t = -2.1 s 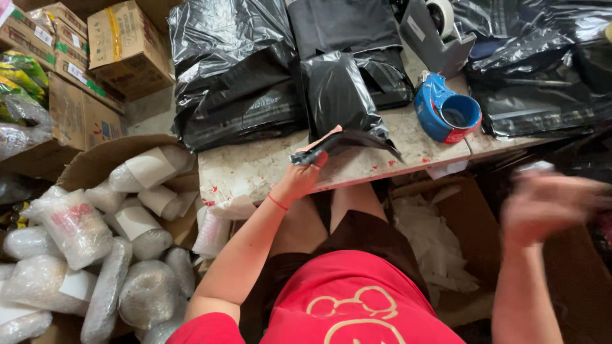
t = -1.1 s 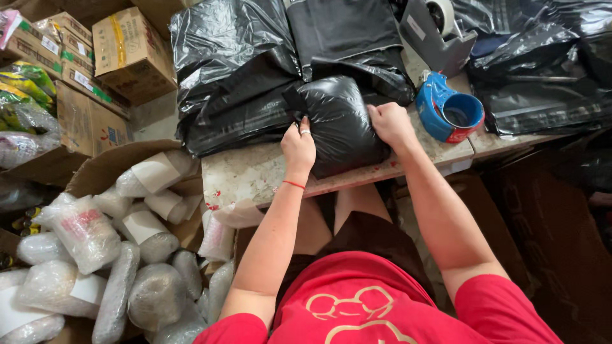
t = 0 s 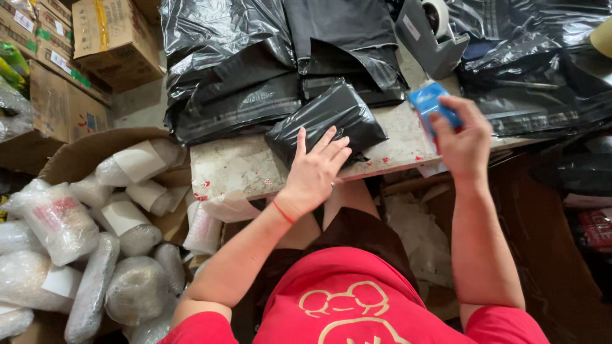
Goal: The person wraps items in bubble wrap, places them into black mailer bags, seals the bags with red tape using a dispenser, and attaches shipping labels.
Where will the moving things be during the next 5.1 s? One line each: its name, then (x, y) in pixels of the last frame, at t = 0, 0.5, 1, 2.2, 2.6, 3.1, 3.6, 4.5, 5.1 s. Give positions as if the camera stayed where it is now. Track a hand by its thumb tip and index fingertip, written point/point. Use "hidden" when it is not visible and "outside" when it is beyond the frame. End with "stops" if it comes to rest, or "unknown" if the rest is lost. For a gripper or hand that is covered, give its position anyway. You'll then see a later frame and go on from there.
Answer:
filled black mailer parcel: (327, 126) (321, 139) (331, 143) (291, 129) (289, 111) (289, 107) (281, 103) stops
blue dispenser with red tape: (435, 113) (360, 149) (401, 226) (349, 138) (317, 124) (331, 156) (419, 115) (424, 122) (424, 122)
white shipping label: (229, 207) (229, 207) (229, 207) (229, 207) (229, 207) (229, 207) (219, 220) (306, 170) (297, 167)
left hand: (342, 172)/(347, 147) (349, 168)/(311, 117) (324, 184)/(316, 125) (299, 135)/(280, 103) (279, 106)/(266, 74) (282, 108)/(272, 76) (243, 206)/(225, 200) (310, 189)/(289, 162) (303, 185)/(268, 164)
right hand: (432, 116)/(441, 98) (362, 153)/(375, 132) (401, 244)/(413, 220) (349, 147)/(360, 123) (311, 135)/(326, 112) (321, 162)/(326, 139) (385, 136)/(394, 112) (326, 193)/(320, 188) (336, 195)/(340, 186)

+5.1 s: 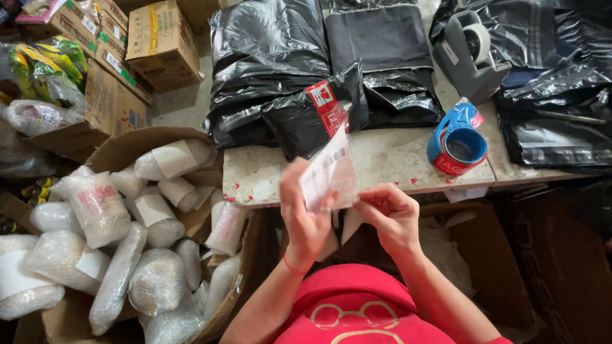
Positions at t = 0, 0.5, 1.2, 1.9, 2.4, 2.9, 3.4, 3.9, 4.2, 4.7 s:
white shipping label: (330, 174) (347, 217) (354, 215) (353, 190) (342, 178) (319, 115) (318, 114) (319, 121) (313, 113) (310, 113)
white label backing sheet: hidden hidden hidden hidden (361, 161) (337, 124) (349, 146) (419, 236) hidden hidden
left hand: (327, 193)/(296, 168) (330, 203)/(324, 188) (350, 212)/(349, 202) (319, 196)/(327, 199) (301, 152)/(298, 156) (301, 106)/(304, 104) (315, 121)/(310, 94) (331, 143)/(315, 94) (326, 149)/(311, 103) (324, 140)/(301, 101)
right hand: (359, 205)/(363, 196) (361, 210)/(359, 202) (363, 212)/(362, 200) (358, 215)/(361, 199) (374, 187)/(374, 177) (349, 143)/(349, 144) (372, 164)/(372, 163) (440, 250)/(440, 250) (453, 295)/(455, 292) (380, 212)/(391, 216)

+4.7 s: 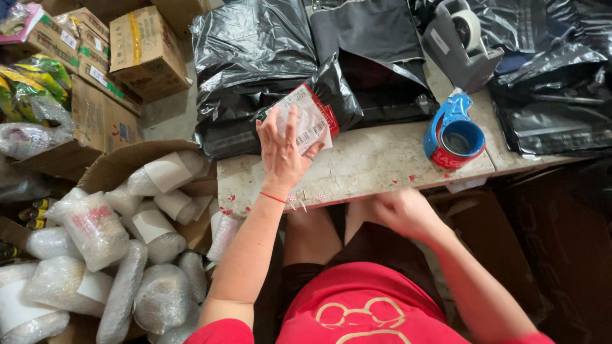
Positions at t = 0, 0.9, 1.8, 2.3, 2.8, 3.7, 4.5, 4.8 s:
filled black mailer parcel: (310, 107) (313, 109) (345, 190) hidden hidden hidden hidden hidden
white shipping label: (304, 121) (305, 121) (333, 201) hidden hidden hidden hidden hidden
bubble-wrapped pink item: (222, 237) (222, 237) (222, 237) (222, 237) (205, 221) (249, 203) (278, 193) (275, 191)
white shipping label: hidden hidden hidden hidden (229, 213) (298, 176) (307, 189) (304, 191)
left hand: (320, 144)/(294, 106) (310, 151)/(291, 105) (275, 158)/(276, 150) (212, 186)/(204, 175) (230, 239)/(209, 223) (270, 221)/(249, 180) (292, 191)/(271, 173) (280, 189)/(276, 187)
right hand: (381, 213)/(393, 216) (351, 126)/(354, 128) (379, 196)/(385, 145) (513, 110)/(520, 86) (312, 162)/(316, 158) (313, 197)/(309, 158) (321, 197)/(324, 168) (322, 199)/(320, 174)

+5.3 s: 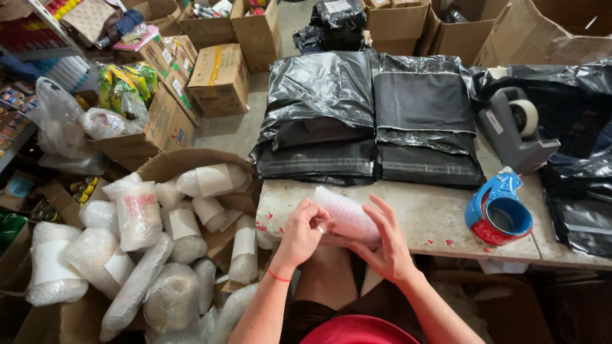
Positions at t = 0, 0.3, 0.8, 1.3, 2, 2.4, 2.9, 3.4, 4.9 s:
bubble-wrapped pink item: (348, 215) (346, 211) (349, 202) (428, 178) (439, 175) (502, 181) (482, 175) (480, 172) (454, 200)
white shipping label: (339, 227) (340, 224) (344, 219) (292, 244) (293, 244) (283, 235) stops
flat black mailer bag: (425, 122) (425, 122) (425, 122) (425, 122) (425, 122) (425, 122) (425, 122) (425, 122) (444, 119)
left hand: (328, 222)/(327, 220) (340, 221)/(326, 220) (346, 226)/(344, 226) (278, 214)/(275, 215) (291, 217)/(263, 185) (394, 154)/(394, 144) (412, 172)/(417, 165) (411, 171)/(423, 162) (424, 208)/(452, 173)
right hand: (355, 241)/(363, 210) (359, 238)/(359, 215) (365, 229)/(366, 206) (453, 203)/(425, 181) (462, 199)/(437, 182) (523, 209)/(496, 185) (508, 200)/(485, 184) (506, 197)/(483, 183) (462, 209)/(466, 196)

